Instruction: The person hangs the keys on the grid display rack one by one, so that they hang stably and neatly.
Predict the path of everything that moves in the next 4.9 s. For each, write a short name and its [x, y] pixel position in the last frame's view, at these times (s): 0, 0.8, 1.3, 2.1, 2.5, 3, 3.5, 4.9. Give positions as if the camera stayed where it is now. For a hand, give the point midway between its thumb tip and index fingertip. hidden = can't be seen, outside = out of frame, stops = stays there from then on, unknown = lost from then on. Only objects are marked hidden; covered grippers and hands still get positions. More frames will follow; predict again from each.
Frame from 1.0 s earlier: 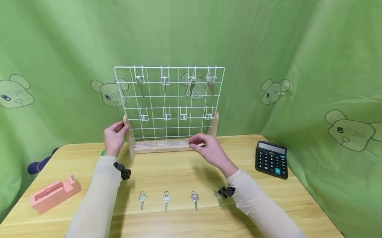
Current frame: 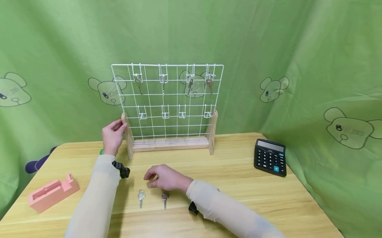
silver key with ring: [141, 198] [141, 198] [142, 200] [147, 184] [148, 177] [148, 160] [146, 149] [143, 124]
right hand: [156, 182] [149, 192] [153, 194] [155, 177] [157, 170] [159, 155] [156, 143] [153, 118]

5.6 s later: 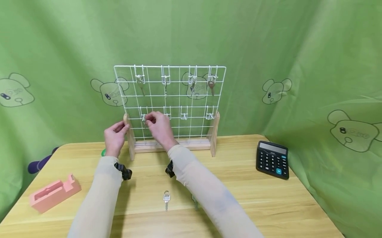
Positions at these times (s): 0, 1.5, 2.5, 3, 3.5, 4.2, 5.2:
silver key with ring: [167, 200] [167, 200] [167, 200] [167, 200] [167, 201] [166, 200] [169, 185]
right hand: [156, 121] [170, 146] [176, 185] [174, 192] [177, 194] [176, 191] [178, 178]

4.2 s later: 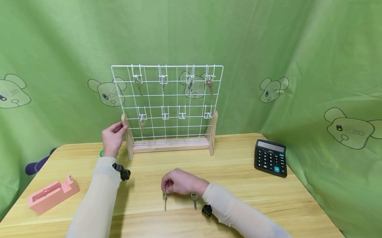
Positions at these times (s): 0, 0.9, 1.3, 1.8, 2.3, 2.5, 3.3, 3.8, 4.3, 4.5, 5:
silver key with ring: [165, 200] [168, 184] [167, 175] [166, 165] [165, 155] [165, 152] [165, 138] [165, 129] [167, 125] stops
right hand: [175, 191] [177, 177] [177, 169] [177, 158] [177, 149] [177, 146] [177, 131] [177, 122] [177, 119] [177, 120] [181, 123]

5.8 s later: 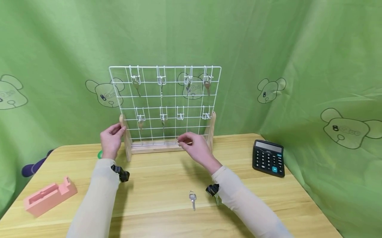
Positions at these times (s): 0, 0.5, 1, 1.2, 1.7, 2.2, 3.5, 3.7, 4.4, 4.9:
silver key with ring: [193, 200] [193, 200] [193, 200] [193, 200] [193, 200] [192, 200] [190, 180] [190, 176] [188, 168] [185, 159]
right hand: [188, 141] [195, 158] [198, 175] [198, 182] [198, 190] [198, 195] [200, 174] [201, 170] [199, 161] [196, 153]

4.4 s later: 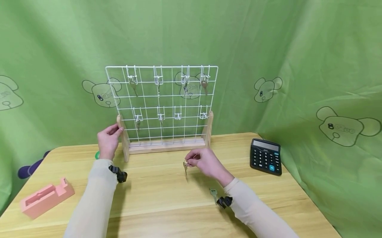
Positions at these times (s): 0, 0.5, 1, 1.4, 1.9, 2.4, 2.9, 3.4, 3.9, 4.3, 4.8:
silver key with ring: [186, 167] [183, 159] [181, 150] [182, 139] [180, 128] [180, 123] stops
right hand: [196, 161] [194, 153] [193, 143] [193, 132] [191, 122] [191, 118] [191, 119] [192, 121] [198, 132] [203, 148] [214, 169]

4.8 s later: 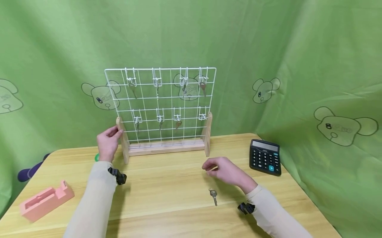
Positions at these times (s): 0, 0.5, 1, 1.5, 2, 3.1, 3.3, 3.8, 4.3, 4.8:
darker silver key with ring: [214, 196] [214, 196] [214, 197] [213, 197] [211, 190] [207, 170] [206, 167] [205, 158] [206, 150] [206, 142]
right hand: [214, 170] [217, 184] [218, 188] [219, 188] [219, 181] [216, 162] [216, 160] [216, 151] [216, 142] [217, 134]

